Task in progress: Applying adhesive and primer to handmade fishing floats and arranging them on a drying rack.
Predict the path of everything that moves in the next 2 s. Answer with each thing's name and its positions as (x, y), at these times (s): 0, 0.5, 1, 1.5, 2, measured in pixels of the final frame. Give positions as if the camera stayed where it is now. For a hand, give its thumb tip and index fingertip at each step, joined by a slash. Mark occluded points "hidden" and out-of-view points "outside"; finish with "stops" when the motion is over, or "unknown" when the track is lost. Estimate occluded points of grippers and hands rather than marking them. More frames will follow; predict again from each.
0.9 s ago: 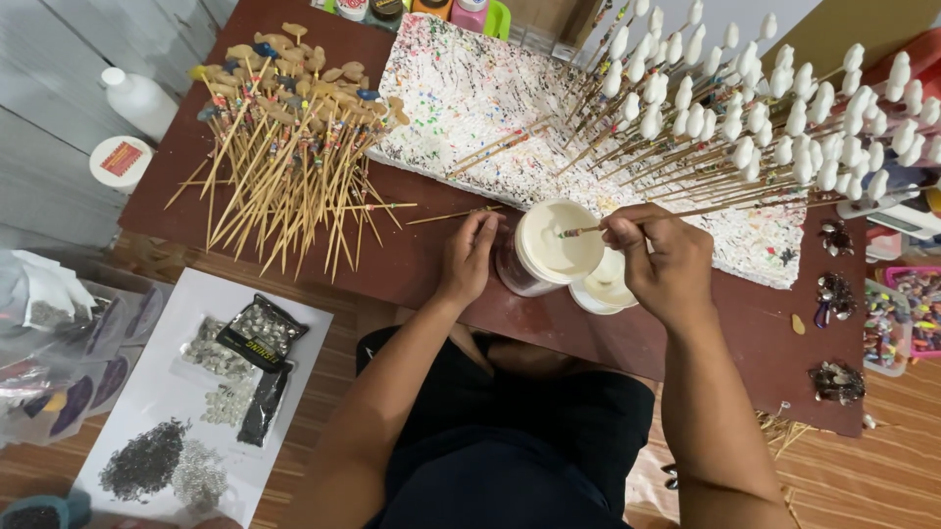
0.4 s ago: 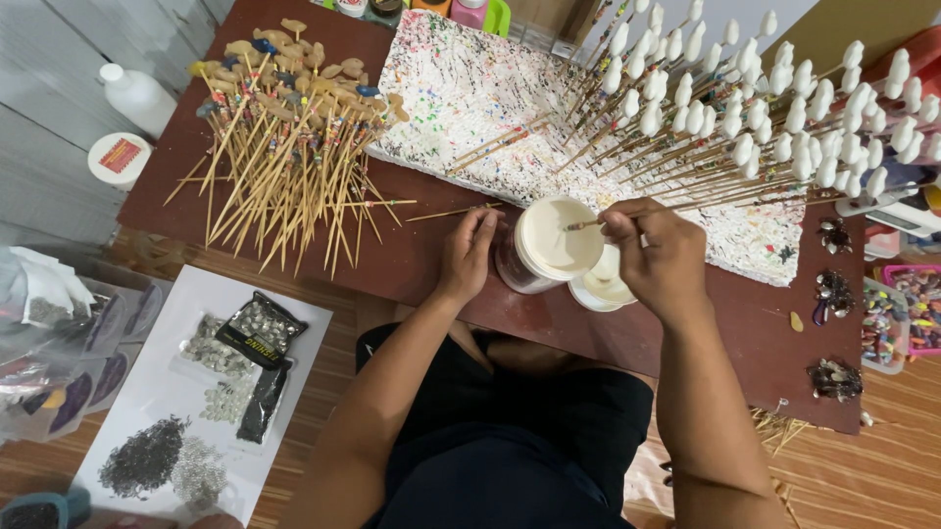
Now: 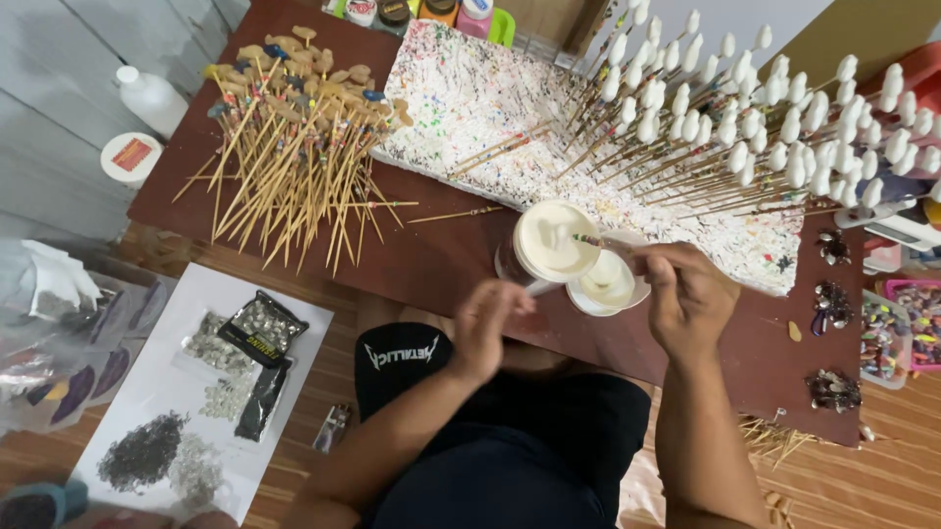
fishing float on a wooden skewer: (607, 244) (610, 274) stops
left hand: (508, 288)/(525, 295) (601, 272)/(623, 263) (611, 279)/(625, 265) (613, 301)/(611, 263) (617, 305)/(614, 258)
right hand: (650, 253)/(634, 265) (647, 324)/(644, 314) (644, 309)/(631, 288) (641, 308)/(622, 295) (642, 301)/(625, 287)

